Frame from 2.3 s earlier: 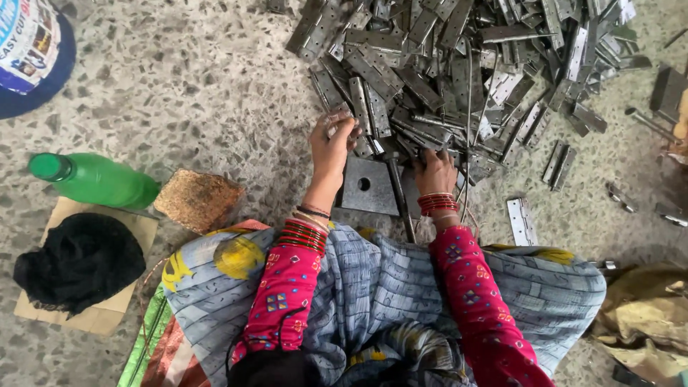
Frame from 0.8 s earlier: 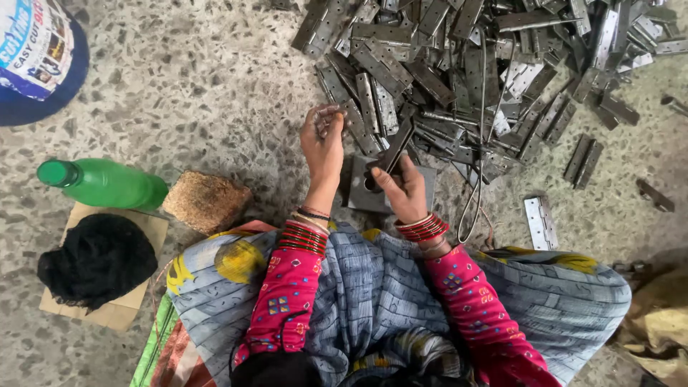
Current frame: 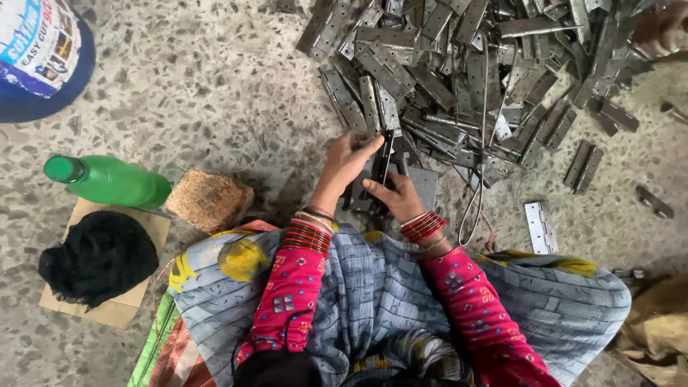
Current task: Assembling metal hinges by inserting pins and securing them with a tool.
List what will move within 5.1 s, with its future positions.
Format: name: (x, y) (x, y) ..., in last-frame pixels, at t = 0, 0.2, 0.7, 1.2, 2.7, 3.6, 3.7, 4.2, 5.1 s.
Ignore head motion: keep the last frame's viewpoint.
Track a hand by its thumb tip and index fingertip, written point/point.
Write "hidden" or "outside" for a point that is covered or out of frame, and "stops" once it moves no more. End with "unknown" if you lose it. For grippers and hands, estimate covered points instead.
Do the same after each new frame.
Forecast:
large steel bolt hammer: hidden hidden hidden (403, 173) (431, 171) (384, 183) (390, 175) (413, 169) (381, 176)
stack of steel hinges: (382, 159) (376, 157) (379, 157) (368, 167) (375, 162) (358, 143) (360, 147) (366, 151) (380, 161)
left hand: (378, 139)/(366, 139) (376, 140)/(371, 139) (374, 140)/(367, 143) (382, 153)/(364, 154) (373, 173)/(354, 151) (356, 165)/(340, 151) (357, 164)/(342, 151) (349, 155)/(347, 148) (359, 163)/(360, 148)
right hand: (367, 183)/(370, 183) (367, 183)/(369, 182) (375, 180)/(372, 184) (388, 181)/(404, 185) (404, 191)/(411, 191) (391, 211)/(402, 217) (391, 210)/(402, 216) (401, 207)/(409, 214) (386, 204)/(399, 208)

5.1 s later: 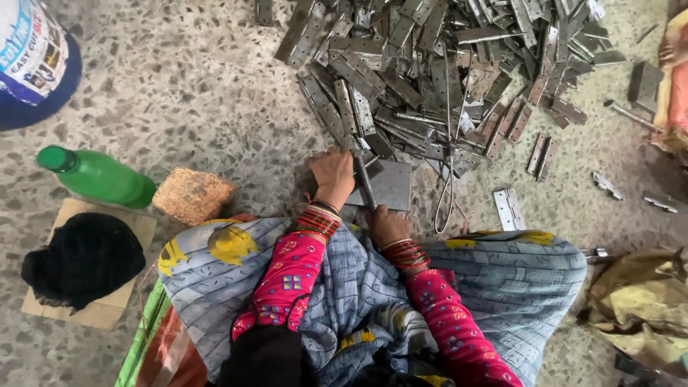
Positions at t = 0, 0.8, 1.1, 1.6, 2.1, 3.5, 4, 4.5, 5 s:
large steel bolt hammer: (365, 185) (457, 157) (480, 165) (437, 149) (397, 171) hidden hidden hidden hidden
stack of steel hinges: (363, 169) (377, 154) (386, 155) (389, 161) (369, 138) (350, 146) (340, 152) (337, 153) (345, 150)
steel hinge: hidden hidden hidden hidden hidden hidden hidden (384, 146) (372, 157)
left hand: (344, 171)/(344, 157) (389, 162)/(383, 148) (397, 161)/(394, 147) (398, 167)/(398, 157) (355, 123)/(354, 119) (350, 134)/(346, 134) (339, 137)/(343, 137) (349, 145)/(342, 142) (355, 141)/(348, 140)
right hand: (371, 210)/(384, 213) (429, 193)/(424, 205) (453, 194)/(447, 196) (426, 185)/(430, 197) (400, 188)/(407, 201) (383, 138)/(399, 148) (375, 165)/(389, 149) (388, 156)/(398, 150) (383, 161)/(379, 162)

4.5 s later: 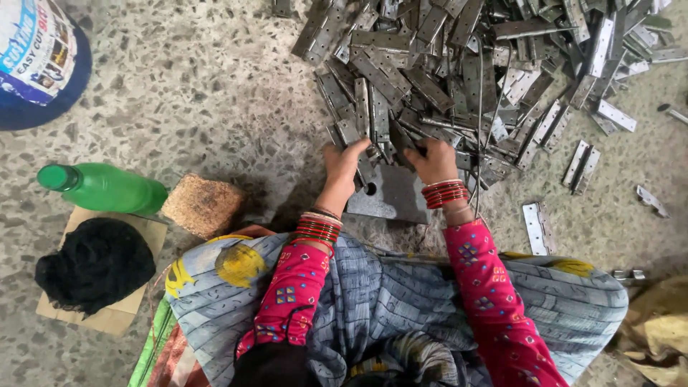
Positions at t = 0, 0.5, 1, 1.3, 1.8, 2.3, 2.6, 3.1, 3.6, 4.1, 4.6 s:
stack of steel hinges: (354, 148) (362, 146) (351, 152) (360, 151) (346, 141) (341, 146) (340, 150) (357, 141) (341, 140) (345, 139) (331, 148)
steel hinge: (404, 142) (390, 155) (386, 152) hidden hidden hidden hidden hidden hidden hidden hidden
steel hinge: hidden hidden hidden hidden (386, 109) (419, 123) (383, 167) (395, 138) hidden hidden hidden
narrow folded steel hinge: (362, 106) (362, 106) (362, 106) (362, 106) (362, 106) (362, 106) (362, 106) (362, 106) (371, 98) (410, 140) outside
left hand: (366, 140)/(360, 137) (372, 138)/(366, 135) (363, 137)/(350, 138) (369, 135)/(370, 132) (356, 132)/(356, 130) (342, 130)/(340, 131) (347, 131)/(350, 132) (362, 118)/(361, 121) (350, 120)/(342, 122) (357, 124)/(348, 116) (341, 131)/(347, 133)
right hand: (407, 153)/(419, 147) (402, 161)/(398, 160) (411, 153)/(406, 152) (384, 165)/(386, 154) (376, 122)/(398, 117) (418, 150)/(426, 141) (395, 199)/(405, 171) (414, 144)/(414, 139) (367, 124)/(391, 119) (411, 152)/(417, 156) outside

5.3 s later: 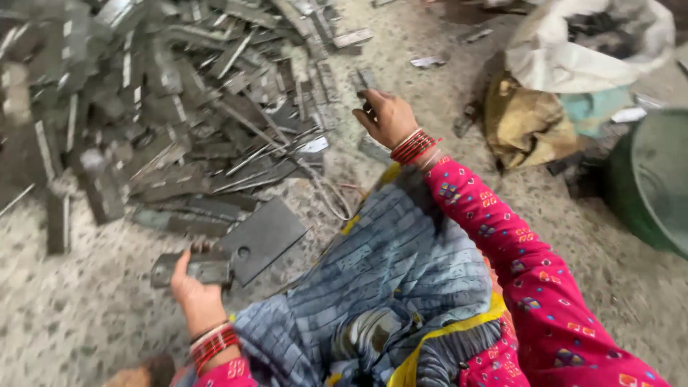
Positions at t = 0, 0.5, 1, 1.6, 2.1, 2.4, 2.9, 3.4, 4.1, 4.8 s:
large steel bolt hammer: hidden hidden hidden hidden hidden hidden hidden (226, 240) (234, 224) (240, 202)
stack of steel hinges: (193, 269) (160, 297) (158, 291) (160, 288) (158, 287) (147, 293) (147, 286) (140, 283) (238, 228) (236, 228)
left hand: (184, 251)/(189, 246) (141, 284)/(142, 280) (141, 279)/(142, 275) (143, 275)/(144, 274) (139, 273)/(141, 268) (125, 280)/(125, 280) (127, 273)/(124, 272) (134, 262)/(125, 261) (254, 225)/(232, 214) (253, 230)/(231, 215)
right hand: (355, 114)/(361, 99) (207, 230)/(202, 213) (201, 234)/(199, 214) (189, 218)/(193, 209) (209, 270)/(209, 258) (263, 296)/(254, 291) (261, 295)/(253, 285) (253, 238)/(262, 239) (273, 239)/(282, 230) (269, 225)/(287, 227)

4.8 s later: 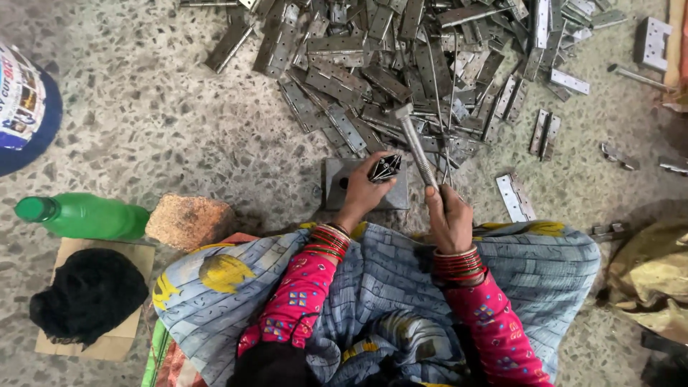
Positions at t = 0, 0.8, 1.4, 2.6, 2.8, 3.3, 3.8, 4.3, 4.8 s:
large steel bolt hammer: (418, 153) (431, 200) (389, 197) (406, 241) (412, 245) (403, 202) (403, 209) (402, 218) (390, 209)
stack of steel hinges: (384, 168) (329, 170) (206, 129) hidden hidden hidden hidden hidden hidden
left hand: (394, 180)/(390, 155) (340, 155)/(339, 150) (176, 104)/(168, 72) (358, 205)/(357, 203) (363, 213)/(363, 217) (376, 208)/(379, 197) (411, 182)/(390, 147) (365, 208)/(356, 205) (367, 194)/(358, 194)
right hand: (427, 189)/(432, 202) (395, 212)/(405, 206) (395, 196)/(410, 193) (392, 195)/(407, 190) (392, 195)/(405, 187) (405, 153)/(423, 149) (420, 143)/(428, 142) (417, 132)/(426, 130) unknown

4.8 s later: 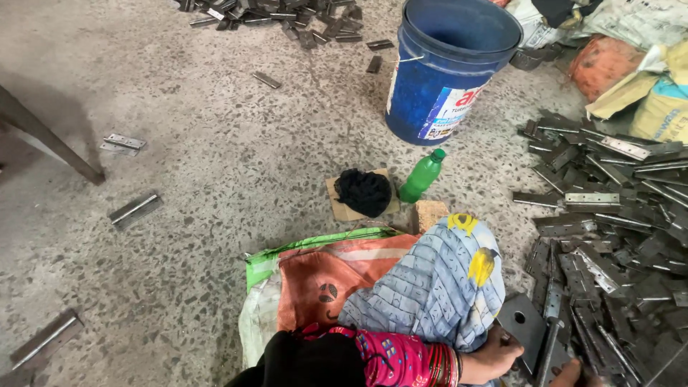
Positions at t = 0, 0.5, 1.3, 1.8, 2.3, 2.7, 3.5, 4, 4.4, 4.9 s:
large steel bolt hammer: (552, 363) (547, 350) (608, 315) (602, 293) (602, 293) (602, 293) (602, 293) (602, 293) (602, 293) hidden
dark steel hinge: hidden hidden hidden hidden (559, 339) (584, 323) (526, 310) (525, 297) (513, 293) (516, 294)
dark steel hinge: hidden hidden hidden hidden hidden hidden (564, 334) (551, 339) (571, 326) (532, 312)
left hand: (521, 348)/(511, 341) (521, 340)/(516, 343) (531, 263)/(530, 264) (540, 267)/(539, 271) (545, 280)/(542, 282) (542, 287)/(541, 287) (536, 289)/(534, 287) (540, 278)/(541, 283) (531, 286)/(527, 284) (537, 292)/(533, 284)

